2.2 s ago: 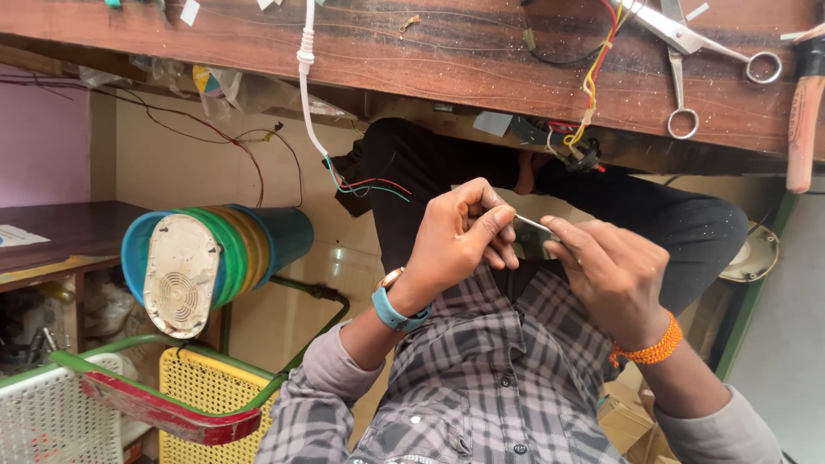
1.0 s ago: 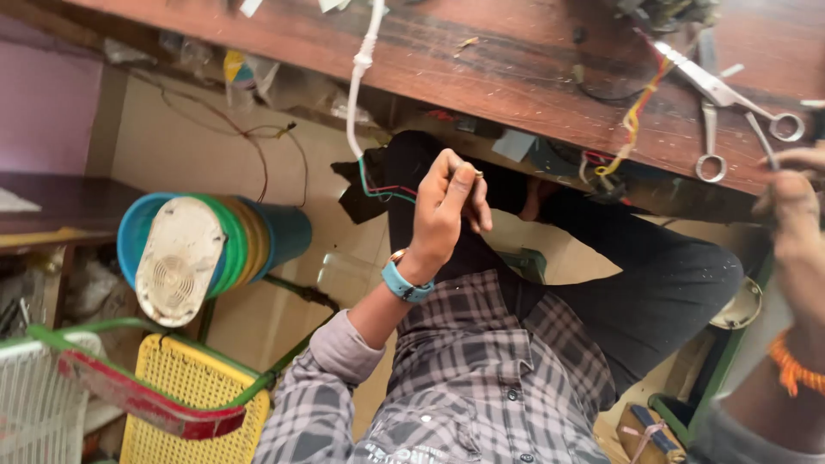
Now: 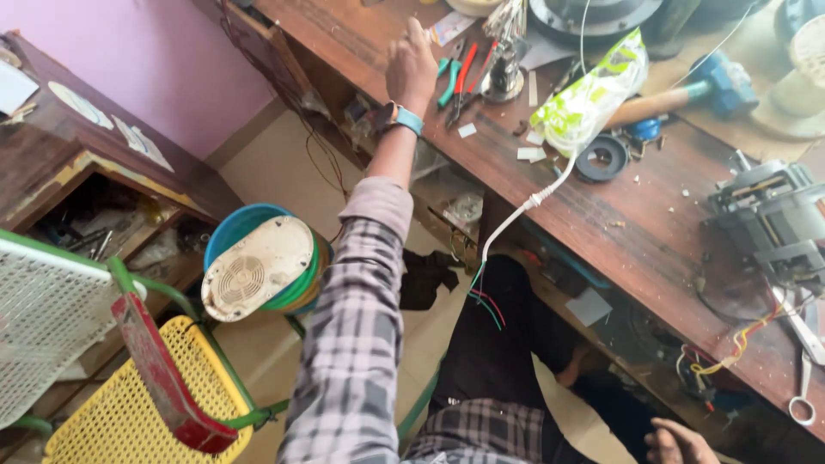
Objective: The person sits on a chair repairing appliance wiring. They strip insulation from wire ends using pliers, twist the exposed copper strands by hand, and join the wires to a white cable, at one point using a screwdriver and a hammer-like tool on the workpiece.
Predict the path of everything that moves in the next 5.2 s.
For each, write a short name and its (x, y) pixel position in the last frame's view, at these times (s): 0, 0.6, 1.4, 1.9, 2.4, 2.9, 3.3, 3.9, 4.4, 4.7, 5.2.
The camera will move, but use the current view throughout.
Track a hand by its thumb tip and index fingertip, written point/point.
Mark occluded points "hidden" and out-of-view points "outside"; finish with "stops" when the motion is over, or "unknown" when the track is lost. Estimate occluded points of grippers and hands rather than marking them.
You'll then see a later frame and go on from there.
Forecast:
teal-handled needle-nose pliers: (451, 73) (434, 119) (584, 456) outside outside outside outside outside outside outside outside
small brass terminal: hidden hidden (585, 375) (577, 411) (576, 419) (579, 427) (574, 421) (569, 437) (574, 431) (578, 428) (586, 442)
left hand: outside (418, 60)/(415, 42) (578, 365)/(578, 376) (572, 398)/(572, 405) (574, 407)/(571, 412) (578, 418)/(580, 415) (582, 412)/(578, 407) (576, 429)/(574, 430) (582, 419)/(582, 419) (587, 422)/(585, 420) (596, 437)/(595, 433)
right hand: (638, 381)/(631, 366) (632, 399)/(599, 377) outside/(582, 424) outside/(559, 452) outside/(557, 458) outside outside/(538, 451) outside/(551, 456) outside outside/(536, 463) outside

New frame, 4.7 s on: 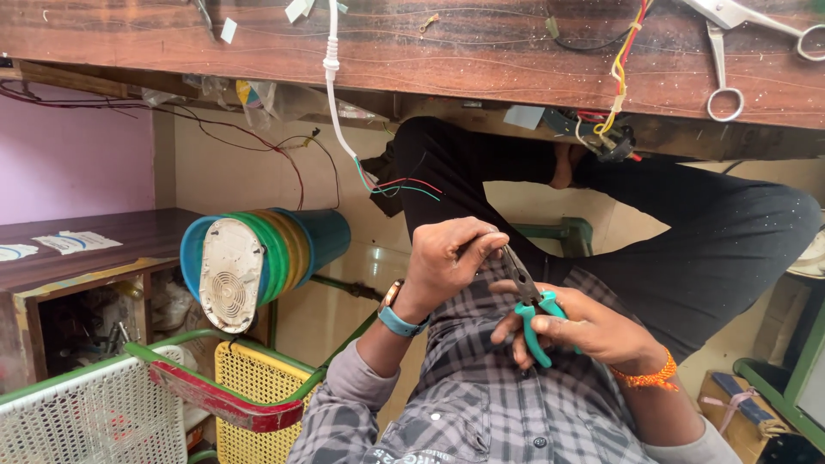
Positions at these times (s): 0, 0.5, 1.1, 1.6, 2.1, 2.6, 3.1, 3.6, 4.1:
teal-handled needle-nose pliers: (531, 298) (535, 300) (538, 300) (545, 313) (539, 278) (542, 293) (551, 299) (552, 289) (560, 296)
small brass terminal: (504, 242) (514, 250) (509, 247) (510, 259) (504, 238) (510, 249) (513, 242) (510, 237) (522, 252)
left hand: (501, 236)/(501, 233) (510, 245)/(510, 242) (500, 247)/(499, 251) (503, 258)/(496, 267) (500, 226)/(498, 240) (502, 241)/(501, 250) (503, 233)/(504, 246) (500, 231)/(505, 243) (515, 243)/(512, 258)
right hand: (534, 318)/(496, 288) (530, 320)/(522, 330) (539, 320)/(501, 293) (536, 332)/(543, 348) (542, 304)/(517, 256) (546, 317)/(518, 273) (558, 324)/(529, 288) (555, 315)/(530, 278) (562, 317)/(532, 291)

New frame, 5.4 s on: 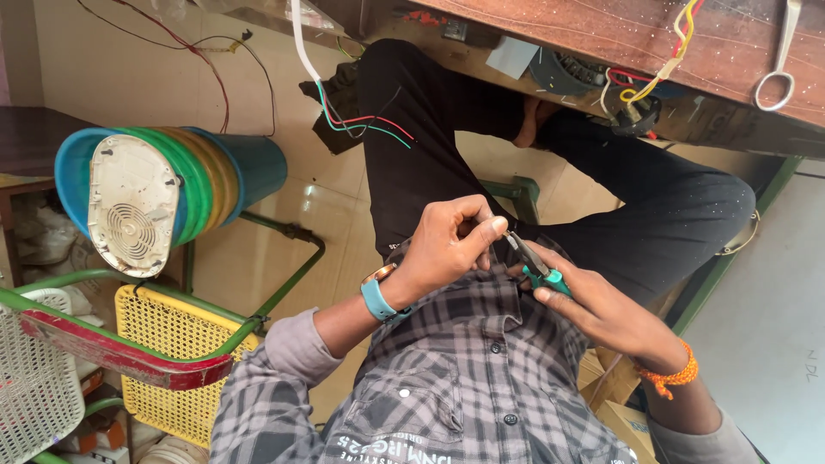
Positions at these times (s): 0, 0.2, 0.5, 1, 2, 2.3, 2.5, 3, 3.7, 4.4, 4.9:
teal-handled needle-nose pliers: (538, 269) (539, 270) (540, 270) (543, 273) (487, 250) (484, 249) (490, 250) (491, 250) (488, 254) (486, 255) (484, 260)
small brass terminal: (505, 232) (505, 230) (506, 233) (501, 237) (464, 191) (459, 196) (463, 197) (465, 197) (467, 206) stops
left hand: (504, 222)/(488, 240) (502, 220)/(488, 239) (502, 224)/(482, 241) (493, 231)/(505, 228) (461, 197)/(477, 187) (453, 184)/(466, 187) (454, 184)/(467, 189) (453, 183)/(464, 184) (462, 193)/(470, 194) (460, 197)/(465, 203) (464, 199)/(466, 208)
right hand: (537, 294)/(518, 241) (534, 294)/(521, 238) (534, 292)/(531, 235) (525, 290)/(525, 239) (480, 266)/(460, 265) (476, 275)/(451, 247) (483, 277)/(465, 231) (484, 276)/(471, 230) (474, 272)/(461, 233) (473, 272)/(467, 222) (465, 271)/(462, 265)

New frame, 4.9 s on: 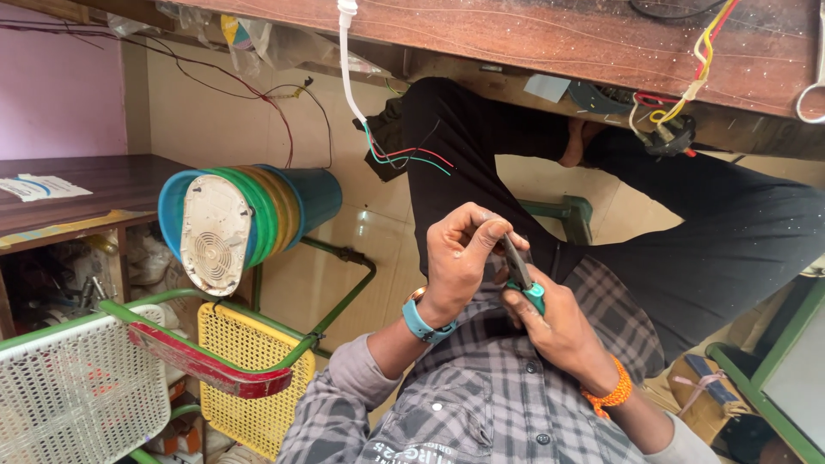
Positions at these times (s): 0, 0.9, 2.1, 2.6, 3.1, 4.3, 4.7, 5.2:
teal-handled needle-nose pliers: (525, 282) (512, 271) (522, 269) (509, 293) (510, 293) (518, 315) (528, 291) (520, 298)
small brass terminal: (504, 235) (498, 225) (468, 204) (479, 243) (480, 245) (485, 269) (493, 238) (487, 244)
left hand: (499, 223)/(502, 232) (493, 216)/(508, 221) (458, 198)/(467, 203) (471, 237)/(472, 241) (474, 237)/(475, 243) (480, 265)/(474, 265) (486, 231)/(480, 238) (477, 242)/(482, 246)
right hand: (505, 293)/(503, 287) (500, 285)/(499, 297) (522, 289)/(507, 237) (513, 317)/(477, 282) (515, 316)/(480, 281) (526, 339)/(484, 312) (528, 310)/(496, 296) (531, 323)/(490, 289)

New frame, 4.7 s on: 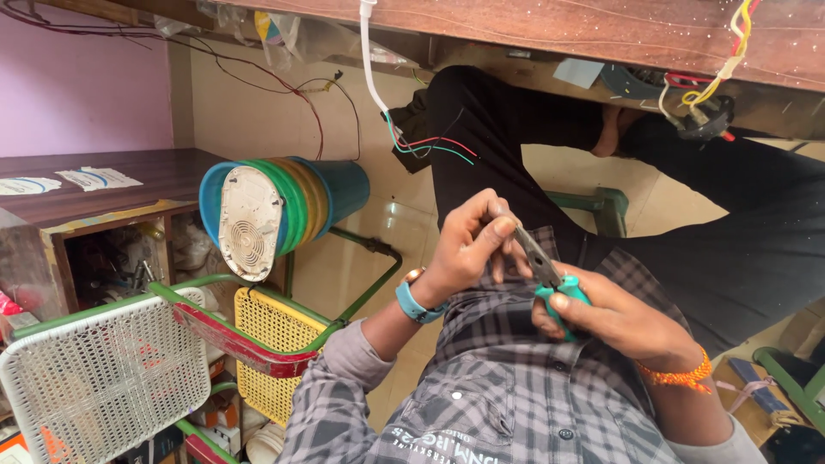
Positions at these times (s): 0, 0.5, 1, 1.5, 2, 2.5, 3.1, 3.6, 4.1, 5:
teal-handled needle-nose pliers: (552, 280) (545, 285) (542, 282) (561, 262) (596, 263) (580, 258) (772, 250) outside hidden hidden
small brass terminal: (516, 226) (509, 231) (512, 234) (513, 234) (497, 198) (520, 212) (466, 153) outside hidden hidden
white power cable with coloured wire ends: (366, 62) (366, 62) (366, 62) (366, 62) (366, 62) (366, 62) (366, 62) (366, 62) (376, 69) (415, 61)
left hand: (508, 218)/(502, 225) (499, 229)/(504, 234) (503, 239)/(494, 233) (506, 232)/(501, 231) (485, 192)/(491, 213) (504, 206)/(520, 215) (458, 150)/(461, 148) outside (397, 116)/(383, 95) (486, 160)/(487, 153)
right hand: (551, 299)/(518, 285) (553, 312)/(512, 277) (532, 303)/(527, 308) (574, 284)/(561, 252) (600, 295)/(573, 244) (588, 288)/(574, 234) (745, 281)/(728, 216) outside unknown

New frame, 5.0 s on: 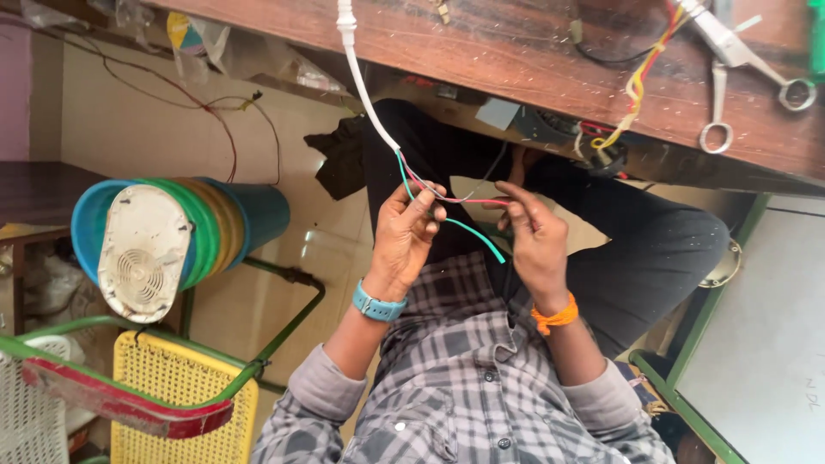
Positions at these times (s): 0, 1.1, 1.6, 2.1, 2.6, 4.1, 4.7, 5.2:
white power cable with coloured wire ends: (361, 93) (349, 77) (340, 99) (336, 108) (328, 103) (308, 104) (339, 89) (315, 103)
combination pliers with worn pinkish handles: hidden outside (549, 237) (507, 239) (479, 216) hidden outside hidden
left hand: (425, 190)/(426, 184) (464, 171)/(478, 146) (488, 192)/(489, 178) (477, 203)/(472, 196) (458, 196)/(449, 194) (313, 137)/(332, 142) (417, 145)/(419, 153) (408, 168)/(375, 119)
right hand: (510, 201)/(498, 187) outside (530, 288)/(519, 249) (497, 282)/(490, 240) (471, 255)/(474, 214) unknown

